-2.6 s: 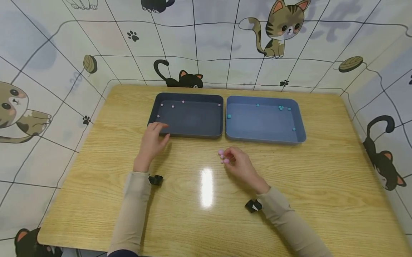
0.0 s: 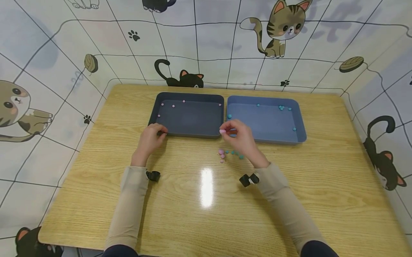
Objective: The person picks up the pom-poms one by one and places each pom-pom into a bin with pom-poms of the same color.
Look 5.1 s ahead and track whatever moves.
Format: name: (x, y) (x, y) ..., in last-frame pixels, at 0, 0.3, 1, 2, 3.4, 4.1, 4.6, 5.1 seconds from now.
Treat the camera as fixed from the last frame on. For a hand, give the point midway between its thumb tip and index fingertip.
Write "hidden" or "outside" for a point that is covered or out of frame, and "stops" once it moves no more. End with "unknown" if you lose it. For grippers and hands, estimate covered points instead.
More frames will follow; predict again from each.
large pink pom-pom: (223, 131) (219, 126) (209, 116) (200, 109) (183, 123) stops
right hand: (224, 131) (220, 125) (209, 115) (202, 108) (209, 114) (217, 132) (222, 143) (220, 149)

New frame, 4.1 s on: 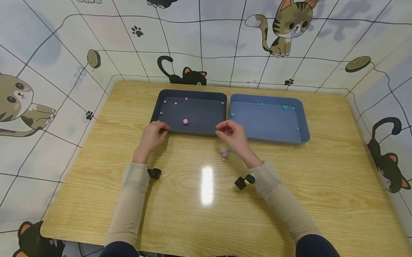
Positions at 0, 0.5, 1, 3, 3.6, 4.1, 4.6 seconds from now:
large pink pom-pom: (223, 151) (223, 151) (223, 151) (212, 127) (205, 118) (202, 115) (200, 113)
right hand: (220, 130) (224, 142) (223, 147) (213, 126) (207, 117) (204, 113) (203, 111)

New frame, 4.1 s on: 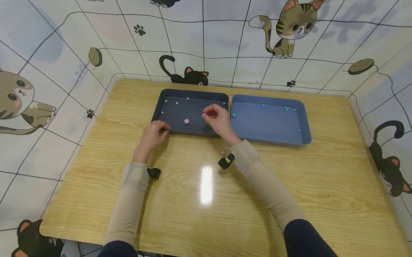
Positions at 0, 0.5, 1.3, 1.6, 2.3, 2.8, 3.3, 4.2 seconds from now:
large pink pom-pom: (204, 116) (203, 113) (183, 127) stops
right hand: (206, 114) (205, 111) (208, 108) (210, 111) (215, 122) (218, 134) (219, 145) (223, 150)

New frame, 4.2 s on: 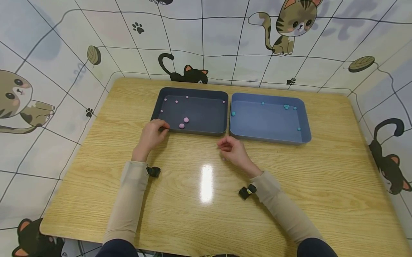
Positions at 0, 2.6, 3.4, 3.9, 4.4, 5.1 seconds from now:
medium pink pom-pom: hidden (207, 117) (203, 111) (186, 125) stops
right hand: (223, 149) (208, 118) (205, 110) (208, 110) (210, 114) (217, 130)

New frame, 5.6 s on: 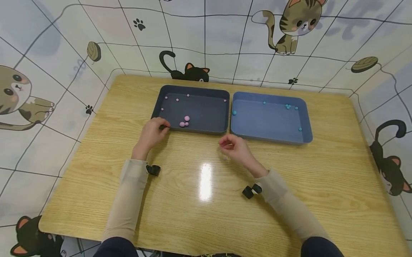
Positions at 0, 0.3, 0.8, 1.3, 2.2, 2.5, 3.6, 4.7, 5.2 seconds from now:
small pink pom-pom: (224, 158) (224, 158) (224, 158) (224, 158) (223, 149) (222, 140) (214, 119) (197, 120) (197, 120)
right hand: (222, 147) (224, 154) (224, 157) (225, 157) (224, 148) (223, 140) (215, 118) (209, 111) (217, 112)

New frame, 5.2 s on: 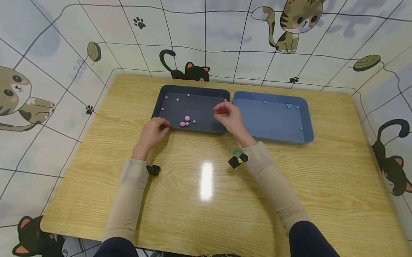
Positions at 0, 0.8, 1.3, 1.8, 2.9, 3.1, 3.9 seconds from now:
left hand: (171, 128) (183, 126) (198, 130) (214, 136) (240, 147) stops
right hand: (217, 112) (242, 117) (259, 122) (274, 124) (293, 136) (295, 137) (293, 139)

